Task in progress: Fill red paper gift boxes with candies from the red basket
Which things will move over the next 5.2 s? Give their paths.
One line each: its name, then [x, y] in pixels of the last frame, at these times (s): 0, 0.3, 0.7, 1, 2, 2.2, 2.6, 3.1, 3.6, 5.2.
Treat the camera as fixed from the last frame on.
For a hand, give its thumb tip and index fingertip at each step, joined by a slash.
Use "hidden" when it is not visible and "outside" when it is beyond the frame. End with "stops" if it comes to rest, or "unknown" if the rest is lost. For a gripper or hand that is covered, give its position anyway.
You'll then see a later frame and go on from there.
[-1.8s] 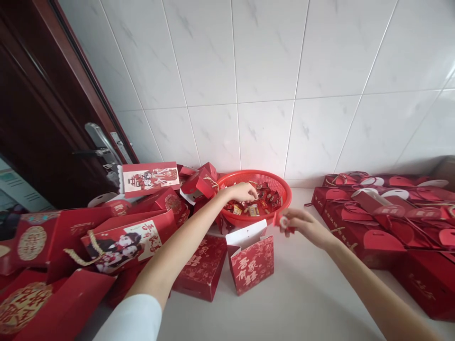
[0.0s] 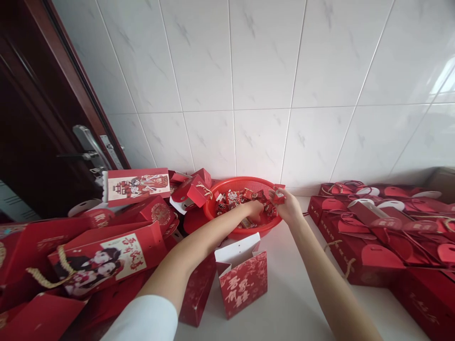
left hand: [257, 218]/[257, 217] [266, 188]/[268, 186] [263, 207]/[271, 205] [270, 202]/[260, 200] [255, 190]/[251, 195] unknown

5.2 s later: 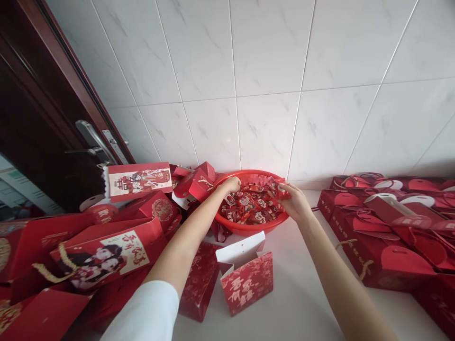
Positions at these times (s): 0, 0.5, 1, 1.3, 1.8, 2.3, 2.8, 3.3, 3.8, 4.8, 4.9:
red floral paper gift box: [247, 278] [247, 278] [247, 278] [247, 278] [247, 278] [247, 278] [247, 278] [247, 278] [247, 278] [263, 250] [263, 250]
handful of wrapped candies: [277, 189] [277, 189] [277, 189] [277, 189] [277, 190] [276, 190] [277, 190] [272, 188] [271, 189] [267, 224] [266, 225]
right hand: [277, 183]/[283, 185] [277, 183]/[282, 185] [278, 183]/[282, 187] [278, 183]/[281, 186] [277, 183]/[282, 185] [277, 184]/[281, 185] [276, 183]/[282, 186] [270, 178]/[272, 180] [268, 185]/[271, 184] [262, 227]/[266, 222] [260, 229]/[264, 224]

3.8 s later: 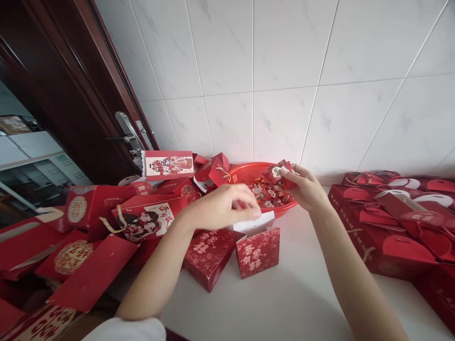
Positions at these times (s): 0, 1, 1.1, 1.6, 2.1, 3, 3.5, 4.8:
red floral paper gift box: [257, 249] [271, 228] [271, 228] [272, 229] [271, 230] [273, 229] [272, 212] [389, 320]
handful of wrapped candies: [282, 174] [277, 204] [276, 205] [278, 202] [279, 208] hidden hidden hidden
left hand: [261, 212]/[259, 218] [272, 228]/[276, 206] [272, 228]/[275, 207] [272, 228]/[274, 208] [270, 227]/[275, 206] [268, 221]/[274, 209] [259, 192]/[264, 180] [292, 251]/[304, 240]
right hand: [280, 170]/[282, 170] [272, 206]/[275, 203] [270, 207]/[274, 205] [270, 206]/[273, 206] [273, 206]/[268, 205] [280, 191]/[279, 192] [279, 196]/[270, 187] outside

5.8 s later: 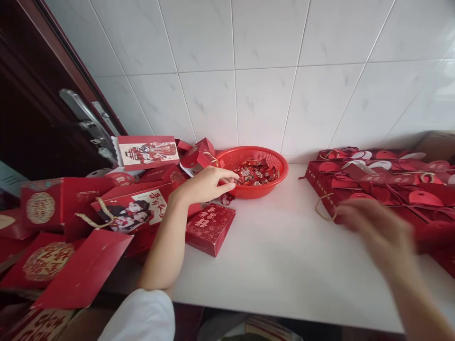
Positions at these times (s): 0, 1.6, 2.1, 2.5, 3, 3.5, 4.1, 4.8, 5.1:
red floral paper gift box: [210, 227] [254, 217] stops
left hand: [235, 184]/[240, 180] [247, 195]/[237, 205] [251, 173]/[251, 177] [249, 193]/[255, 185] [254, 187]/[256, 186] [261, 171]/[257, 165] [261, 168]/[257, 158] [255, 159]/[254, 157] [256, 157]/[255, 156]

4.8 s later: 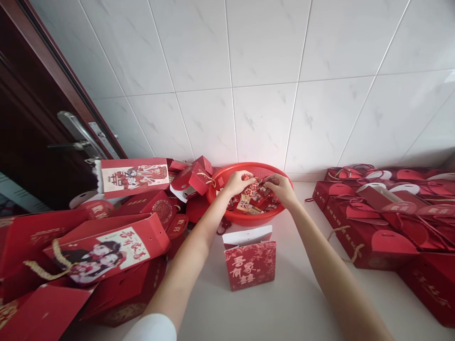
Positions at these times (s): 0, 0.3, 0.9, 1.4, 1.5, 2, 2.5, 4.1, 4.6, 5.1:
handful of wrapped candies: [266, 189] [261, 187] [259, 183] [261, 182] [262, 181] [264, 185] [269, 182] [264, 187] [270, 204] [271, 203]
left hand: [255, 180]/[254, 177] [256, 178]/[256, 176] [259, 179]/[258, 174] [256, 177]/[257, 180] [251, 179]/[254, 183] [250, 214]/[251, 208] [249, 205]/[256, 203] [255, 189]/[255, 190] [244, 199]/[245, 194] unknown
right hand: [264, 183]/[265, 183] [254, 186]/[259, 191] [255, 188]/[261, 187] [260, 188]/[264, 186] [260, 186]/[265, 185] [262, 188]/[268, 185] [258, 185]/[268, 178] [263, 186]/[262, 185] [269, 200]/[269, 210] [269, 202]/[269, 212]

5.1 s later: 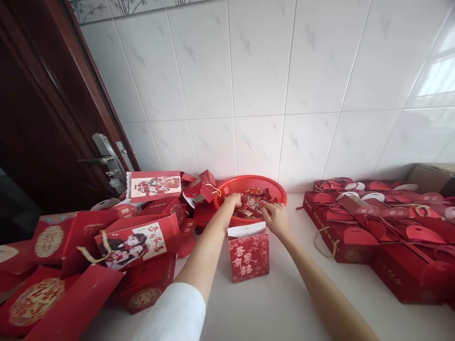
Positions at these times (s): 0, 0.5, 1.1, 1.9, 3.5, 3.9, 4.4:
handful of wrapped candies: [266, 208] [264, 209] [265, 207] [258, 187] [269, 192] stops
right hand: [264, 208]/[264, 217] [264, 208]/[264, 216] [264, 207]/[266, 216] [255, 188]/[258, 189] [268, 185]/[267, 186] [264, 184]/[267, 186] [264, 185]/[265, 185]

